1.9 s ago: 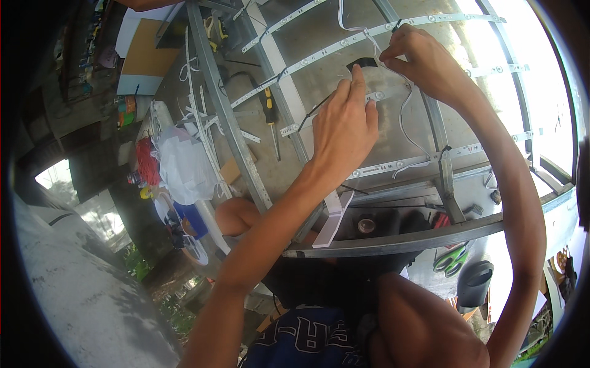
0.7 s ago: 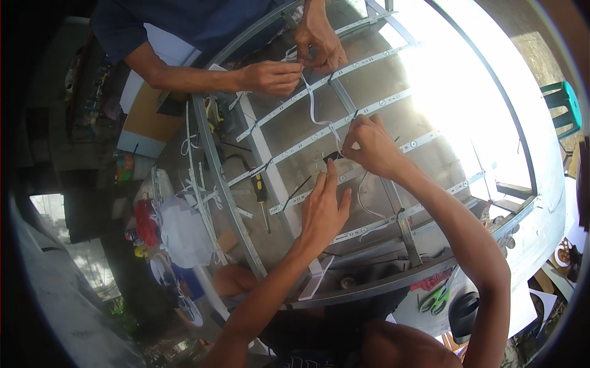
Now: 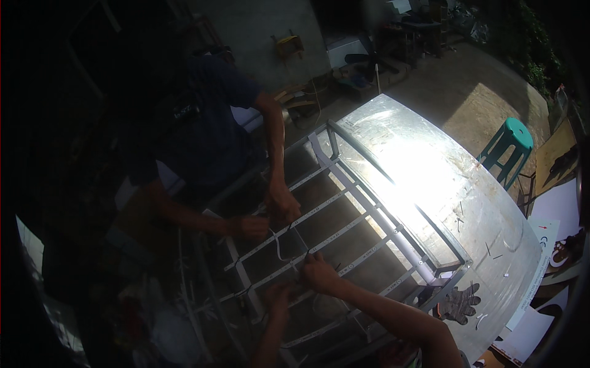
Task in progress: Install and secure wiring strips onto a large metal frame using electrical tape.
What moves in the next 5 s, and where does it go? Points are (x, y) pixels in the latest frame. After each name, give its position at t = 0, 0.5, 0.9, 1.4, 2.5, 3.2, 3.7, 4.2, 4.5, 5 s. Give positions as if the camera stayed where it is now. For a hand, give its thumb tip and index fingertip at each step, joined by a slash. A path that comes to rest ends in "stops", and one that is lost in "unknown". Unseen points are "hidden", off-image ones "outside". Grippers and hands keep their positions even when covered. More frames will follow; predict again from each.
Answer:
piece of black electrical tape: (297, 281) (299, 279) (299, 277) (300, 276) (301, 272) (300, 273) (297, 279) (299, 270) (297, 274) (301, 267)
white electrical wire: (320, 293) (322, 288) (324, 282) (323, 282) (324, 283) (322, 283) hidden hidden hidden (317, 292)
left hand: (292, 283)/(291, 283) (299, 278)/(288, 274) (300, 279)/(289, 274) (300, 278)/(288, 274) (302, 274)/(290, 271) (301, 273)/(290, 269) (298, 278)/(288, 275) (297, 270)/(287, 266) (297, 273)/(286, 266) (295, 271)/(294, 261)
right hand: (301, 280)/(305, 273) (310, 275)/(310, 272) (309, 272)/(310, 269) (310, 270)/(312, 268) (308, 268)/(310, 266) (312, 271)/(310, 269) (301, 287)/(307, 281) (301, 276)/(308, 273) (300, 278)/(308, 276) (301, 269)/(311, 267)

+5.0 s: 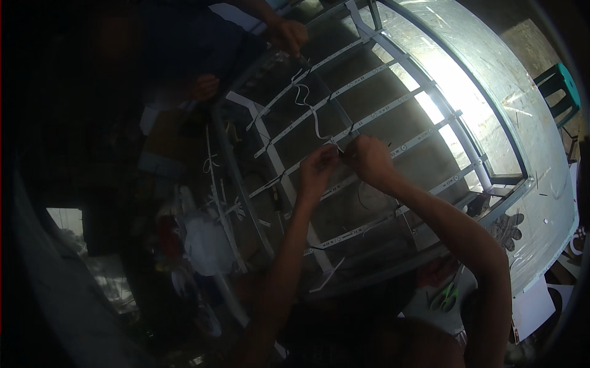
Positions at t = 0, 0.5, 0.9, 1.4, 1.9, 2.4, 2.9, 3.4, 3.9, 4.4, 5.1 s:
white electrical wire: (360, 187) (364, 182) (366, 180) (368, 173) (367, 174) (368, 173) (369, 173) (369, 179) (370, 179) (372, 175) (371, 173)
left hand: (336, 160)/(334, 148) (343, 164)/(345, 154) (342, 164)/(344, 157) (345, 163)/(346, 154) (346, 158)/(333, 141) (350, 158)/(321, 144) (338, 159)/(327, 142) (340, 162)/(323, 141) (338, 166)/(320, 138) (337, 165)/(318, 138) (336, 162)/(318, 132)
right hand: (343, 158)/(354, 157) (355, 168)/(352, 158) (355, 169)/(353, 160) (355, 160)/(353, 156) (354, 155)/(355, 151) (354, 153)/(353, 147) (352, 154)/(356, 154) stops

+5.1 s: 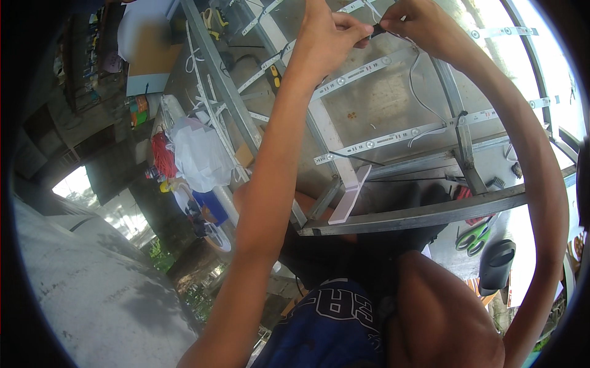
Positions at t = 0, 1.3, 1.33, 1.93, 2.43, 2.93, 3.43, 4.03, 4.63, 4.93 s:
piece of black electrical tape: (377, 29) (385, 14) (385, 14) (389, 12) (386, 15) (383, 25) (383, 23) (383, 20) (396, 24) (381, 25)
white electrical wire: (418, 53) (417, 51) (417, 51) (418, 53) (417, 54) (417, 59) (417, 59) (417, 50) (435, 50) (418, 56)
left hand: (367, 30)/outside (368, 2)/outside (365, 5)/outside (383, 17)/(388, 21) (378, 19)/(384, 27) (372, 25)/(378, 24) (379, 29)/(378, 23) (370, 25)/(374, 18) (381, 28)/(383, 22) (374, 29)/(376, 29)
right hand: (390, 28)/(388, 25) (392, 22)/(400, 29) (391, 20)/(400, 28) (397, 17)/(408, 28) (395, 21)/(407, 31) (394, 28)/(406, 30) (397, 27)/(408, 32) (397, 25)/(407, 27) (404, 26)/(408, 20) (383, 35)/(389, 28)

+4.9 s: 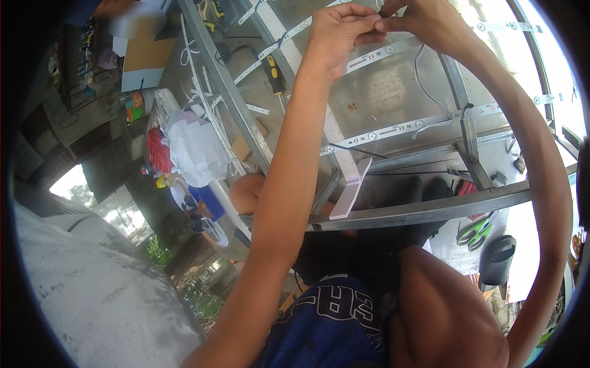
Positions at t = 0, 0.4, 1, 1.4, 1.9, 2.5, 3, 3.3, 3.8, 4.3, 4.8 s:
left hand: (376, 18)/(378, 18) (377, 19)/(378, 18) (377, 17)/(377, 16) (378, 18)/(368, 8) (379, 11)/outside outside (380, 12)/outside (385, 9)/outside (386, 10)/outside (383, 15)/outside (371, 9)/(368, 12)
right hand: (386, 24)/(392, 18) (392, 12)/(401, 18) (396, 10)/(392, 14) (392, 18)/(393, 17) (399, 19)/(394, 14) (404, 22)/(399, 16) (405, 12)/(395, 7) (404, 10)/(393, 3) (397, 7)/(390, 8) (392, 4)/(390, 8) (390, 2)/(386, 3)

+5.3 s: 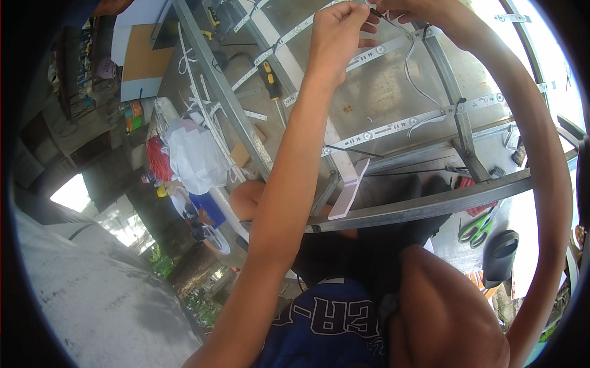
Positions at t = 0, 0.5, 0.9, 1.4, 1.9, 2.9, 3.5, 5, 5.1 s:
piece of black electrical tape: (375, 13) (376, 15) (376, 14) (374, 10) hidden hidden hidden (384, 23) (389, 26)
piece of black electrical tape: (315, 228) (315, 228) (315, 228) (315, 228) (315, 228) (317, 227) (333, 193) (376, 4) (379, 4)
white electrical wire: (412, 40) (413, 39) (410, 39) (412, 35) (405, 56) (405, 56) (405, 56) (417, 50) (415, 52)
left hand: (364, 8)/(372, 21) (369, 17)/(375, 14) (374, 11)/(375, 13) outside/(352, 7) (218, 197)/(261, 126) (276, 189)/(272, 180) (351, 200)/(348, 173) (366, 12)/(363, 14) (370, 13)/(366, 16)
right hand: (382, 4)/(377, 7) (381, 2)/(377, 6) outside/(381, 8) outside/(381, 0) (357, 204)/(342, 187) (347, 223)/(342, 218) (350, 186)/(352, 188) (393, 16)/(394, 22) (393, 16)/(392, 23)

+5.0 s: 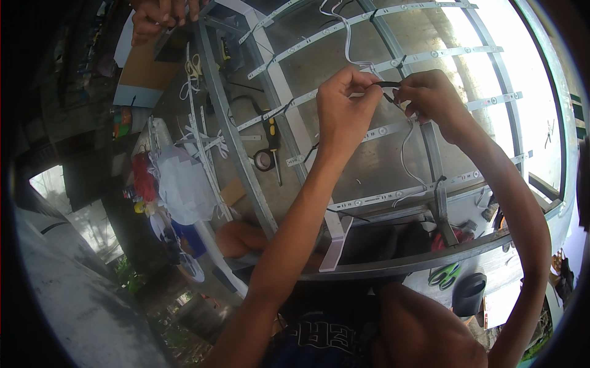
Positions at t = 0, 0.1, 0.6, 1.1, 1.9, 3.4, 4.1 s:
piece of black electrical tape: (388, 85) (391, 86) (391, 93) (390, 91) (391, 94) stops
left hand: (377, 88)/(374, 90) (380, 91)/(376, 93) (377, 96)/(370, 102) (385, 100)/(378, 106) (388, 97)/(386, 102) (382, 92)/(379, 95) (381, 98)/(376, 98)

